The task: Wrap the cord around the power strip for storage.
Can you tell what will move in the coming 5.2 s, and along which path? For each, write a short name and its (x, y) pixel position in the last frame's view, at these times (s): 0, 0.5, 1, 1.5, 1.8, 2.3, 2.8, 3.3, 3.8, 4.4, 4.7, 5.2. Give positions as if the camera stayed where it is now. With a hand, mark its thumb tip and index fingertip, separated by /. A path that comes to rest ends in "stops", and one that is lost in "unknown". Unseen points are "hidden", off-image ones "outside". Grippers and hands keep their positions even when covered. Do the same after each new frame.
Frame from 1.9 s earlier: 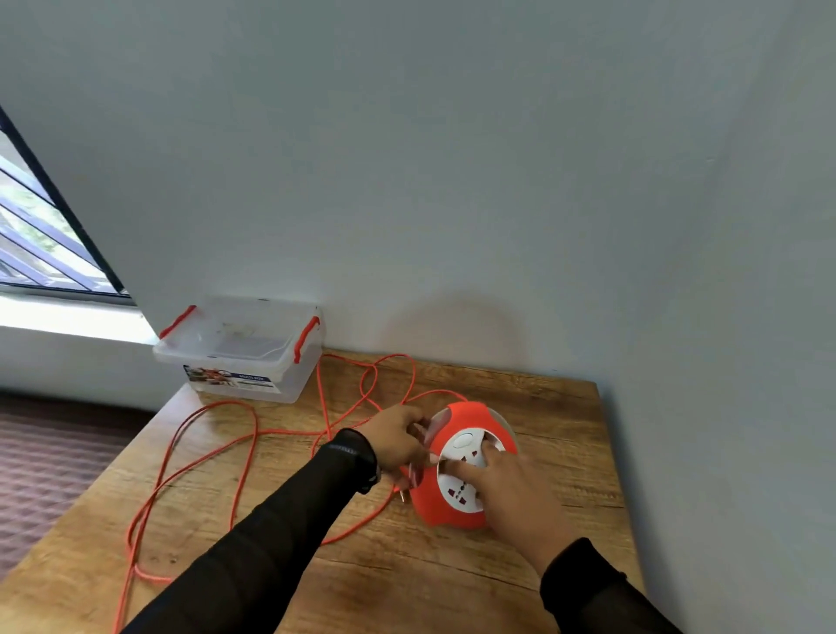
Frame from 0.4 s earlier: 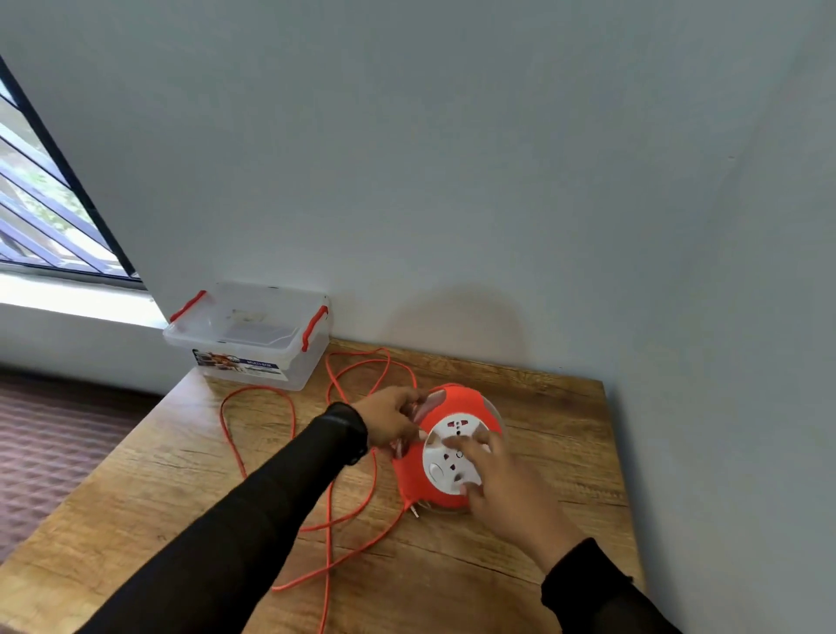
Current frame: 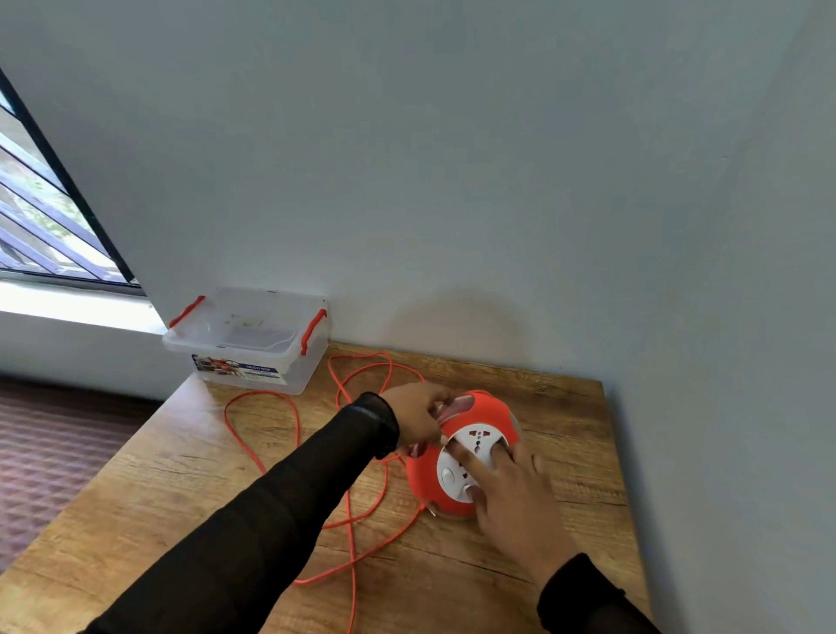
round orange and white extension cord reel: (466, 454) (487, 448) (508, 412) (483, 390) (452, 393) (458, 424) (504, 414) (510, 399) (466, 376) (451, 421) (469, 427) (498, 405)
left hand: (444, 437)/(457, 405) (455, 443)/(459, 395) (474, 449)/(460, 403) (464, 448)/(443, 426) (418, 397)/(414, 381) (439, 405)/(438, 390) (471, 427)/(457, 400) (491, 453)/(470, 422) (439, 407)/(424, 380) (434, 406)/(437, 388) (449, 417)/(448, 391) (468, 430)/(452, 393)
right hand: (469, 485)/(449, 433) (477, 480)/(475, 433) (487, 408)/(516, 388) (479, 399)/(476, 399) (466, 429)/(443, 397) (452, 456)/(440, 394) (488, 438)/(492, 390) (499, 397)/(512, 386) (485, 389)/(478, 391) (441, 452)/(448, 388) (457, 459)/(461, 400) (474, 406)/(505, 370)

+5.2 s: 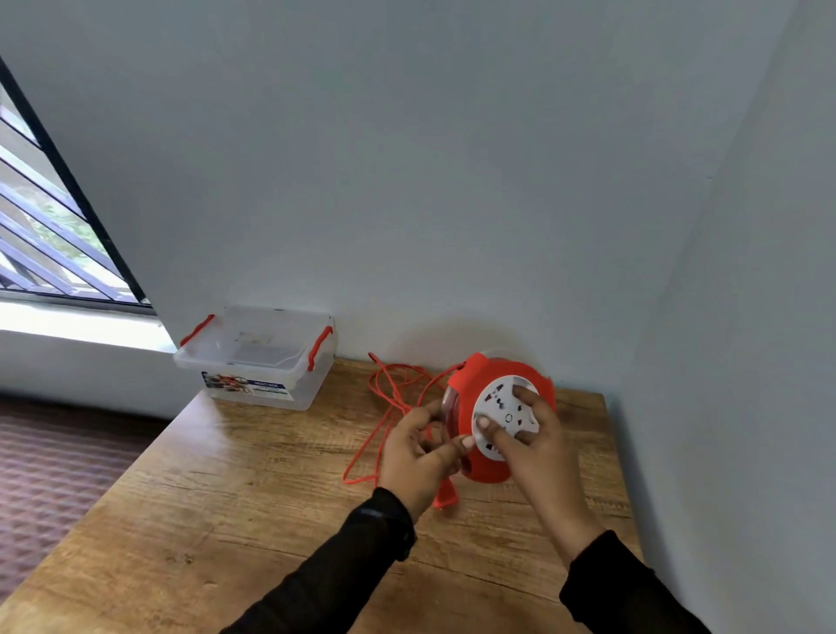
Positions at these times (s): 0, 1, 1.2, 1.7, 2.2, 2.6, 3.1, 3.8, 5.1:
round orange and white extension cord reel: (500, 417) (538, 363) (567, 347) (529, 378) (508, 373) (499, 390) (472, 378) (443, 432) (497, 418)
left hand: (472, 442)/(456, 406) (415, 486)/(420, 471) (352, 442)/(355, 437) (433, 401)/(424, 427) (499, 432)/(490, 413) (480, 435)/(475, 415) (447, 404)/(438, 386) (437, 403)/(438, 388) (480, 461)/(463, 438)
right hand: (477, 418)/(507, 383) (543, 360)/(549, 348) (564, 344)/(588, 324) (518, 377)/(545, 349) (488, 389)/(524, 355) (495, 390)/(495, 398) (486, 404)/(477, 411) (442, 455)/(446, 393) (502, 404)/(492, 420)

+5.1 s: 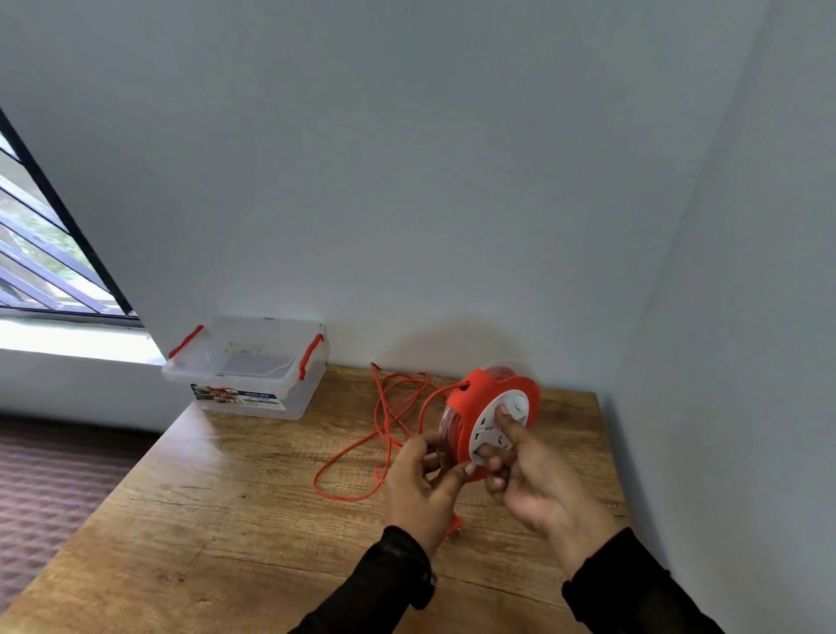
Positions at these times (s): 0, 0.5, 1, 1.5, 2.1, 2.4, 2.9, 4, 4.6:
round orange and white extension cord reel: (490, 421) (446, 398) (446, 450) (486, 432) (501, 421) (502, 420) (531, 444) (524, 498) (528, 494)
left hand: (473, 465)/(456, 443) (417, 410)/(416, 402) (434, 436)/(426, 431) (466, 437)/(455, 407) (449, 419)/(436, 418) (425, 368)/(452, 390) (374, 387)/(378, 375) (381, 446)/(381, 443) (373, 398)/(375, 397)
right hand: (494, 407)/(484, 423) (475, 429)/(464, 396) (437, 484)/(439, 419) (465, 457)/(485, 404) (494, 439)/(502, 385) (510, 444)/(505, 380) (532, 461)/(519, 406) (521, 500)/(505, 455) (531, 494)/(510, 452)

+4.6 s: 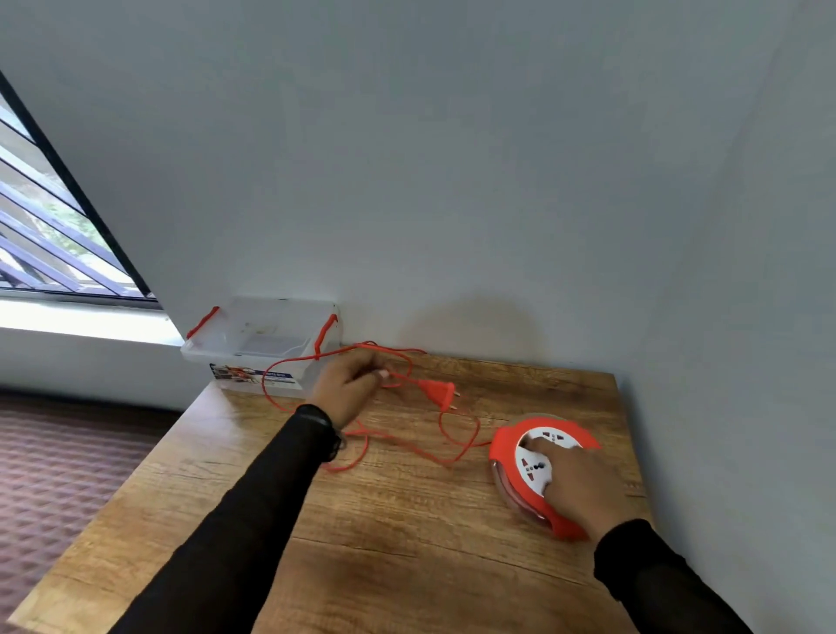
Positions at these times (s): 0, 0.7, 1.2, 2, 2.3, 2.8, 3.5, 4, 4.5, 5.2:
round orange and white extension cord reel: (545, 473) (515, 421) (510, 406) (522, 412) (529, 401) (532, 393) (499, 386) (483, 404) (519, 394) (507, 395)
left hand: (388, 377)/(391, 376) (393, 405)/(391, 420) (484, 440)/(465, 414) (362, 299)/(374, 299) (419, 387)/(425, 387) (522, 441)/(504, 434) (477, 420)/(463, 404) (465, 390)/(454, 372) (497, 411)/(472, 400) (485, 433)/(467, 406)
right hand: (547, 474)/(525, 432) (503, 429)/(501, 377) (486, 427)/(510, 379) (509, 413)/(536, 383) (516, 398)/(543, 375) (520, 386)/(547, 374) (511, 397)/(496, 401) (469, 428)/(479, 368) (522, 380)/(530, 361) (505, 412)/(496, 413)

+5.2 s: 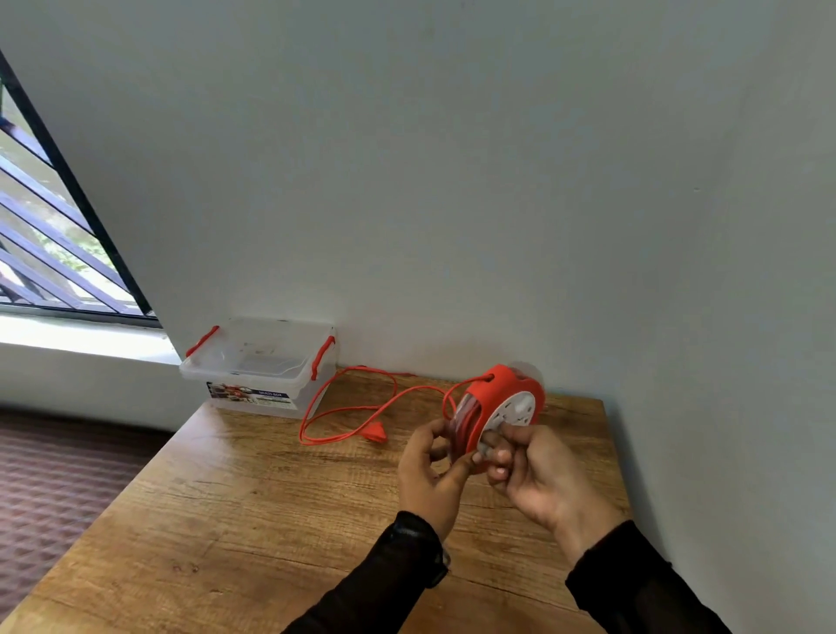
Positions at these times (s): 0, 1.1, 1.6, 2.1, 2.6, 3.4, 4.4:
round orange and white extension cord reel: (498, 417) (505, 405) (518, 421) (483, 414) (446, 442) (513, 423) (491, 434)
left hand: (477, 454)/(459, 427) (475, 418)/(441, 366) (493, 458)/(476, 428) (454, 422)/(441, 416) (432, 404)/(431, 396) (489, 439)/(465, 411) (472, 456)/(456, 444)
right hand: (496, 433)/(488, 434) (486, 437)/(500, 387) (521, 410)/(505, 423) (490, 427)/(488, 434) (442, 468)/(439, 409) (488, 429)/(522, 399) (491, 425)/(483, 439)

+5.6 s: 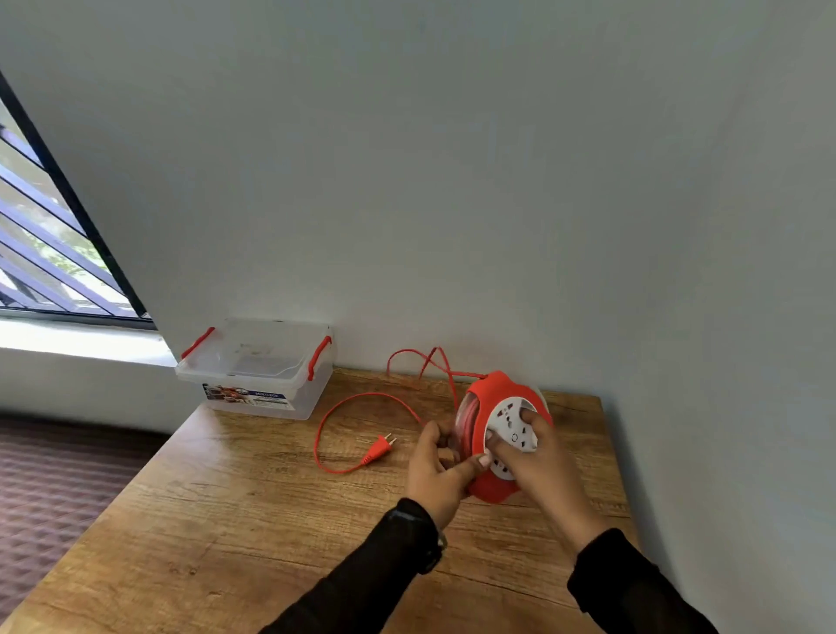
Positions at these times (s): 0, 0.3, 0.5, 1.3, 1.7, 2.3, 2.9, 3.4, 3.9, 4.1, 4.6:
round orange and white extension cord reel: (503, 435) (489, 438) (496, 436) (511, 415) (545, 404) (527, 409) (503, 419) (452, 407) (425, 462) (435, 452) (479, 426)
left hand: (486, 459)/(462, 446) (479, 478)/(456, 457) (485, 493)/(464, 463) (464, 417)/(461, 414) (302, 434)/(303, 422) (493, 464)/(483, 485) (469, 467)/(473, 440) (419, 401)/(414, 397) (425, 422)/(411, 426) (432, 421)/(419, 417) (459, 416)/(442, 408)
right hand: (484, 431)/(513, 405) (485, 427)/(482, 440) (495, 417)/(482, 440) (499, 417)/(529, 390) (530, 403)/(567, 383) (509, 418)/(545, 389) (506, 425)/(486, 437) (481, 432)/(480, 404) (444, 503)/(400, 476) (460, 530)/(421, 486) (489, 469)/(468, 413)

